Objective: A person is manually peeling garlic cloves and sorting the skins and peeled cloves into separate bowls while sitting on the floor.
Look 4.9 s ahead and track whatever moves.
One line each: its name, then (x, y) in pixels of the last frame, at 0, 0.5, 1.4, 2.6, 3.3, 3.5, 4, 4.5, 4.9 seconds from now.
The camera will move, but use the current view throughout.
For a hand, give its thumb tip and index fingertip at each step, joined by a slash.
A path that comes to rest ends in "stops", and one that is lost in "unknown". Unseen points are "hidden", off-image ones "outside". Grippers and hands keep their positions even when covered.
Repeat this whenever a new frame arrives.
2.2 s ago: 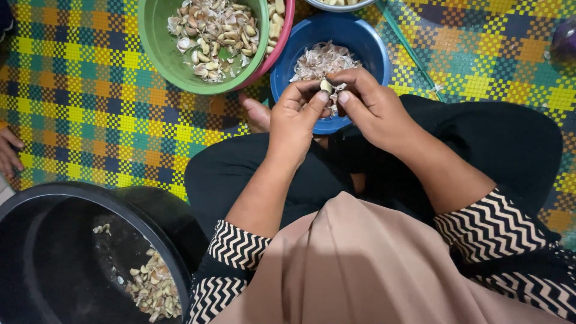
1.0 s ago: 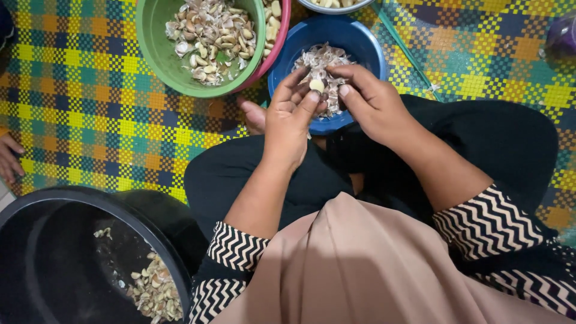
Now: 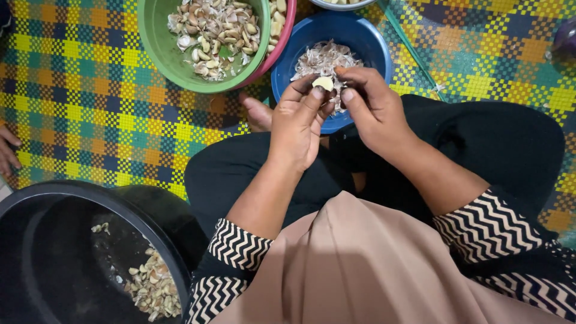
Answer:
small knife with black and red handle: (341, 86) (357, 72) (344, 89) (343, 88) (352, 88) (347, 90) stops
left hand: (319, 90)/(315, 78) (318, 92)/(314, 75) (329, 98)/(325, 76) (326, 94)/(318, 75) (319, 92)/(316, 76) (323, 92)/(316, 76) stops
right hand: (350, 88)/(343, 75) (359, 79)/(352, 58) (350, 94)/(340, 83) (349, 92)/(337, 80) (356, 95)/(338, 78) (347, 103)/(336, 81) stops

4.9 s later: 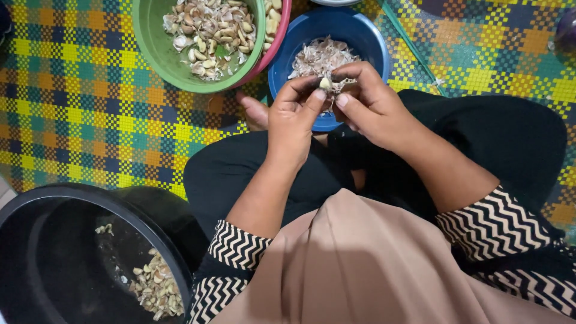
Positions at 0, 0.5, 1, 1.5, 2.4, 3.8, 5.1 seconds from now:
small knife with black and red handle: (342, 86) (342, 81) (369, 103) (382, 89) (390, 108) (357, 102) (342, 81)
garlic clove: (325, 84) (327, 85) (309, 73) hidden hidden hidden hidden
left hand: (321, 91)/(315, 77) (319, 90)/(314, 74) (301, 78)/(299, 63) (347, 9)/outside (325, 93)/(328, 85) (219, 42)/(221, 27) (333, 84)/(326, 70)
right hand: (342, 97)/(332, 78) (347, 88)/(335, 76) (359, 71)/(348, 68) (386, 45)/(351, 61) (398, 66)/(382, 72) (345, 78)/(334, 73) (350, 90)/(339, 70)

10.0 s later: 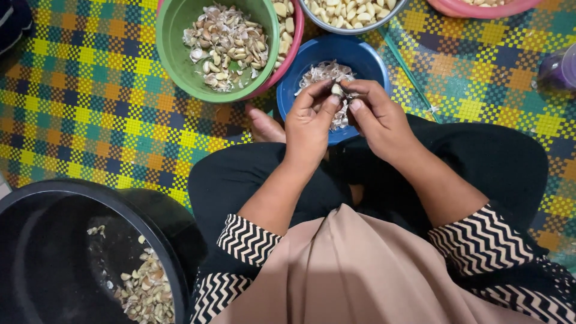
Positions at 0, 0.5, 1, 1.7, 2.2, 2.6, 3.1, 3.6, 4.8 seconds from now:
small knife with black and red handle: (349, 95) (357, 93) (352, 94) (364, 85) (352, 96) (353, 96) (356, 95) (350, 96) (344, 107)
garlic clove: (337, 89) (327, 86) (332, 87) (331, 88) (335, 89) (336, 90) (333, 89) (334, 89) (330, 29)
left hand: (336, 97)/(329, 79) (326, 92)/(318, 78) (329, 93)/(321, 81) (328, 94)/(323, 79) (333, 96)/(328, 79) (335, 97)/(327, 79) (328, 94)/(323, 75) (328, 94)/(325, 82) (328, 27)/(332, 18)
right hand: (356, 100)/(345, 86) (359, 100)/(350, 85) (356, 101)/(343, 89) (372, 90)/(361, 72) (356, 105)/(346, 89) (355, 104)/(345, 88) (356, 106)/(350, 86) (351, 109)/(344, 89) (345, 119)/(339, 97)

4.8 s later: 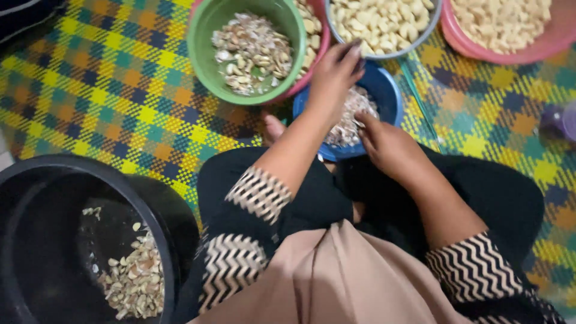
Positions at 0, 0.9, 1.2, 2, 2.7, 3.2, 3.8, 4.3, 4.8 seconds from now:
small knife with black and red handle: (360, 124) (352, 135) (349, 137) hidden hidden (370, 122) (362, 122) (370, 117) (373, 118)
garlic clove: hidden hidden hidden hidden (260, 19) (358, 118) (355, 115) (354, 113) (350, 108)
left hand: (356, 49)/(360, 41) (292, 57)/(288, 53) (245, 41)/(247, 20) (229, 42)/(234, 34) (261, 20)/(258, 8) (356, 124)/(353, 107) (352, 121)/(351, 104) (351, 117)/(352, 102) (351, 116)/(343, 93)
right hand: (359, 135)/(356, 115) (352, 141)/(347, 125) (349, 144)/(343, 128) (348, 146)/(343, 130) (358, 130)/(355, 113) (373, 132)/(368, 109) (367, 129)/(361, 109) (374, 116)/(367, 99) (373, 129)/(372, 112)

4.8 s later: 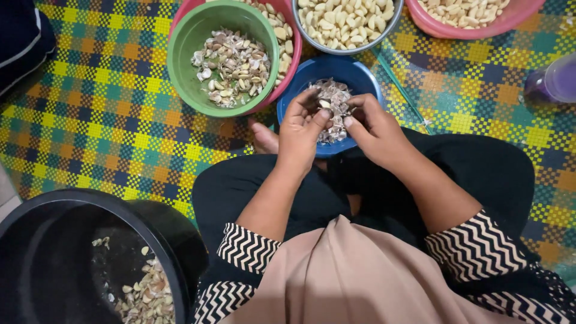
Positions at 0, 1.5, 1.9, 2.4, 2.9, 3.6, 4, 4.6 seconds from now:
small knife with black and red handle: (348, 110) (354, 104) (347, 110) (345, 111) (351, 109) (341, 126) stops
left hand: (326, 111)/(315, 90) (325, 110)/(320, 94) (323, 109)/(320, 94) (327, 111)/(321, 95) (313, 107)/(313, 91) (321, 22)/outside (203, 64)/(202, 52) (200, 70)/(206, 51)
right hand: (350, 120)/(347, 104) (358, 109)/(346, 97) (346, 122)/(339, 101) (352, 117)/(340, 105) (350, 114)/(348, 94) (339, 131)/(338, 111) (338, 129)/(336, 112) (338, 130)/(335, 106)

